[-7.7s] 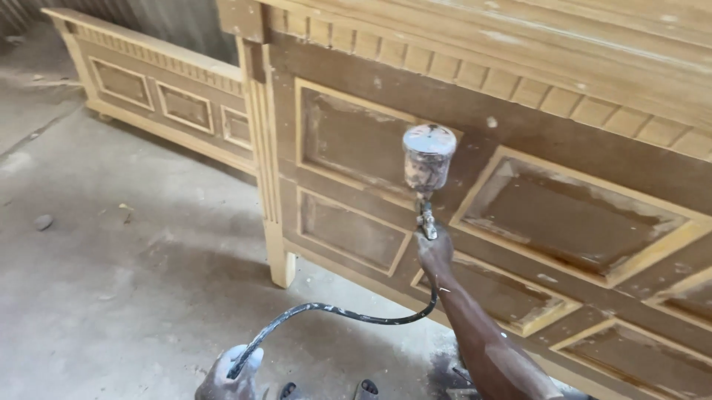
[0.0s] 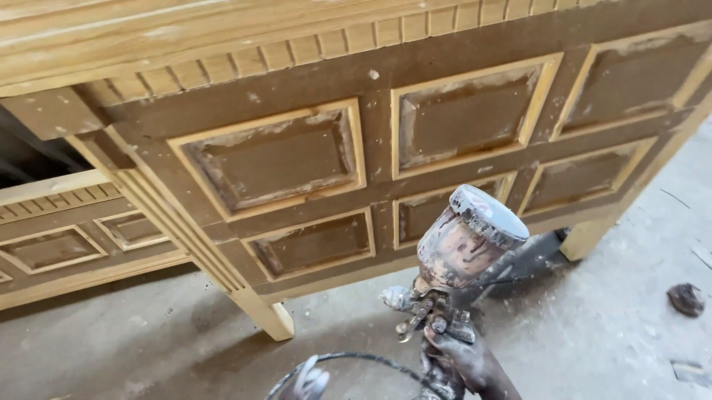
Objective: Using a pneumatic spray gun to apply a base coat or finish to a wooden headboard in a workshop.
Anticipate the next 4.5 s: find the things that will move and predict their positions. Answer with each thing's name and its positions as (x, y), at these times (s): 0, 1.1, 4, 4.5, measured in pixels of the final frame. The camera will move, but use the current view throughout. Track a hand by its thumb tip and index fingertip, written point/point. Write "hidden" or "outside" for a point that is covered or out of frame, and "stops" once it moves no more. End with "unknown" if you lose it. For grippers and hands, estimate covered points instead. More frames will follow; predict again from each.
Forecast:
paint-stained spray gun with cup: (443, 270) (402, 353) (575, 122) (668, 108)
right hand: (426, 333)/(428, 340) outside/(400, 388) (566, 181)/(530, 194) (590, 150)/(580, 165)

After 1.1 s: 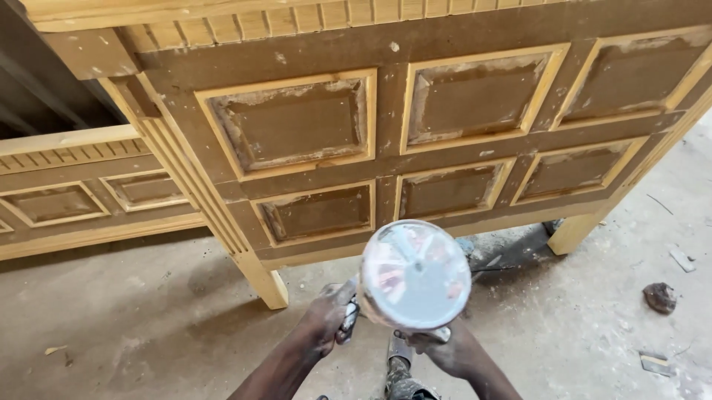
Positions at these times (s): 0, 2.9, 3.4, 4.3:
paint-stained spray gun with cup: (409, 294) (585, 96) (666, 86) (578, 78)
black air hose: (348, 322) hidden hidden (495, 189)
right hand: (407, 344)/(406, 324) (571, 146)/(537, 162) (595, 122)/(585, 135) (533, 145)/(527, 127)

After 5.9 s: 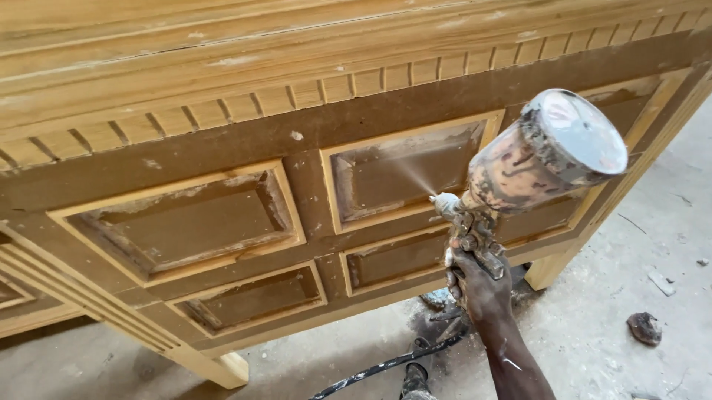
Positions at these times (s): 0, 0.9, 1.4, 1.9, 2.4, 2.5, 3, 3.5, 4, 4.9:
paint-stained spray gun with cup: (495, 191) (564, 191) (485, 242) (575, 231) (478, 280) (499, 268) (583, 259) (490, 286) (522, 257) (466, 281)
black air hose: hidden hidden (382, 371) (406, 364) (388, 364) (391, 367) (411, 367) (392, 354) (397, 352) (386, 360)
right hand: (458, 247)/(459, 255) (512, 240)/(514, 250) (452, 293)/(446, 292) (516, 262)/(512, 272) (452, 325)/(451, 311) (462, 308)/(462, 311) (527, 283)/(521, 283) (459, 322)/(457, 308) (474, 296)/(471, 290) (445, 328)/(444, 318)

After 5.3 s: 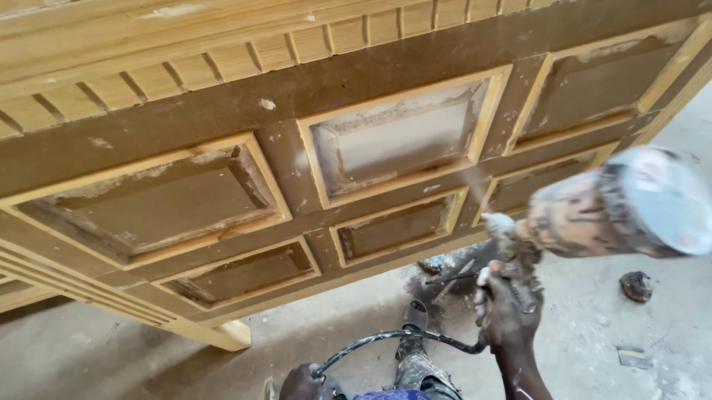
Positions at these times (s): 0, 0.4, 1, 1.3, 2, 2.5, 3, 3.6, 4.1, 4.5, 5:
paint-stained spray gun with cup: (545, 224) (488, 238) (470, 248) (543, 223) (430, 233) (519, 212) (514, 212) (444, 210) (410, 208) (451, 191) (507, 172)
black air hose: (403, 333) (395, 332) (385, 331) (401, 329) (374, 335) (401, 327) (400, 323) (369, 326) (363, 331) (374, 327) (405, 317)
left hand: (322, 376)/(321, 376) (316, 370)/(320, 374) (313, 365)/(316, 369) (315, 366)/(319, 369) (305, 376)/(312, 378) (318, 364)/(320, 367) (317, 362)/(319, 364) (304, 372)/(307, 379) (302, 378)/(303, 383) (307, 372)/(307, 375) (325, 355)/(328, 355)
right hand: (491, 270)/(485, 269) (458, 293)/(453, 298) (445, 297)/(439, 302) (493, 275)/(512, 276) (414, 298)/(439, 283) (478, 260)/(477, 260) (477, 256)/(469, 258) (417, 262)/(416, 269) (391, 262)/(393, 273) (421, 238)/(422, 259) (473, 230)/(493, 232)

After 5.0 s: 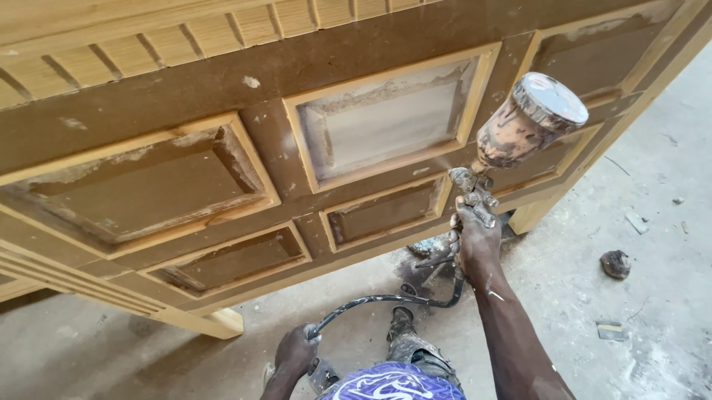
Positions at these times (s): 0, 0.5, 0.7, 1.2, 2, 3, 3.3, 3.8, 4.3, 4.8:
paint-stained spray gun with cup: (494, 151) (504, 145) (454, 162) (406, 161) (341, 231) (419, 172) (481, 149) (517, 153) (445, 93) (602, 0)
black air hose: (395, 298) (406, 301) (392, 305) (356, 297) (347, 323) (353, 309) (319, 255) (343, 263) (392, 267) (482, 286)
left hand: (317, 337)/(320, 337) (321, 336)/(322, 336) (313, 341)/(315, 346) (298, 350)/(302, 353) (306, 358)/(307, 362) (302, 356)/(305, 356) (284, 332)/(284, 335) (299, 335)/(297, 336) (336, 321)/(330, 328) (354, 324)/(354, 327)
right hand: (461, 209)/(480, 211) (471, 202)/(471, 206) (437, 224)/(431, 231) (383, 224)/(382, 233) (355, 284)/(360, 279) (406, 228)/(400, 239) (433, 179)/(421, 184) (458, 191)/(451, 192) (433, 192)/(433, 175) (561, 106)/(569, 121)

